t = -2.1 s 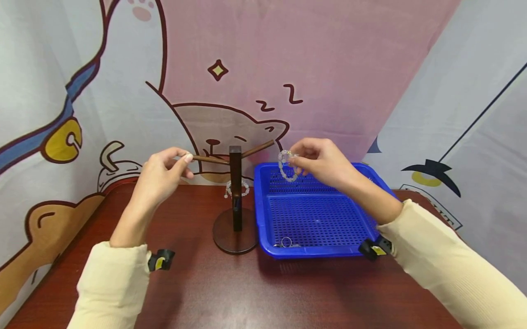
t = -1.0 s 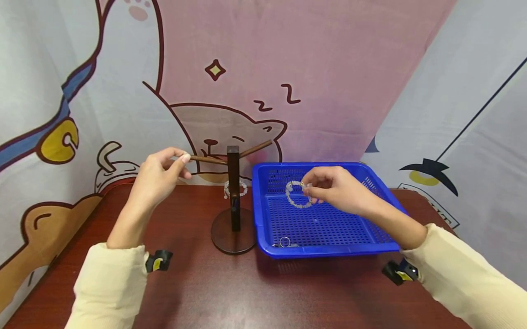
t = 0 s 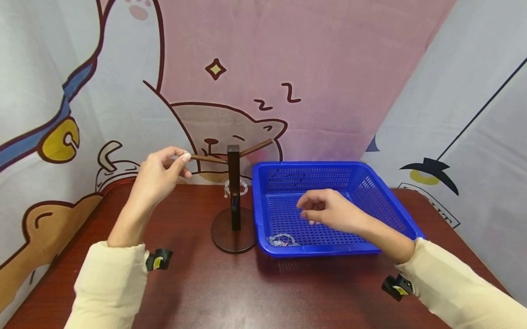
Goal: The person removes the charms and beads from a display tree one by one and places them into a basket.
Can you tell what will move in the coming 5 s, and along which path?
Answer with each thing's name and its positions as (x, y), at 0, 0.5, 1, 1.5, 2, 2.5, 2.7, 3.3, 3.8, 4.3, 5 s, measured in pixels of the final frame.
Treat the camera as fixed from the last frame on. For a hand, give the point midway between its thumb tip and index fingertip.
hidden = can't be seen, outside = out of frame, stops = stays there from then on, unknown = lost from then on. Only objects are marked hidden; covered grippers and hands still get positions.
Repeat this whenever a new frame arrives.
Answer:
left hand: (195, 156) (195, 157) (196, 157) (196, 157) (196, 157) (196, 157) (196, 157) (200, 159) (234, 200) (242, 210) (228, 207)
right hand: (306, 215) (300, 200) (284, 178) (278, 157) (272, 147) (272, 146) (272, 146) (273, 147) (274, 147) (274, 147) (274, 157)

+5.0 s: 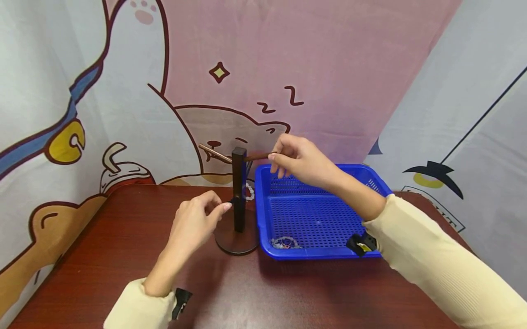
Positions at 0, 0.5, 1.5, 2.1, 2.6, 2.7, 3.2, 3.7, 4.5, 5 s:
clear bead bracelet with charm: (247, 192) (247, 192) (247, 192) (247, 192) (247, 192) (247, 192) (247, 192) (247, 192) (249, 202) (251, 202)
left hand: (230, 209) (222, 202) (217, 190) stops
right hand: (277, 159) (267, 165) (248, 180) (246, 180) (255, 195) (256, 198) (256, 209) stops

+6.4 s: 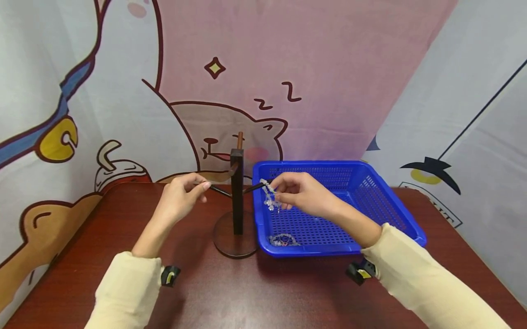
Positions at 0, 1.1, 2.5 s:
clear bead bracelet with charm: (269, 195) (291, 198) (285, 239)
right hand: (278, 195) (300, 196) (319, 221)

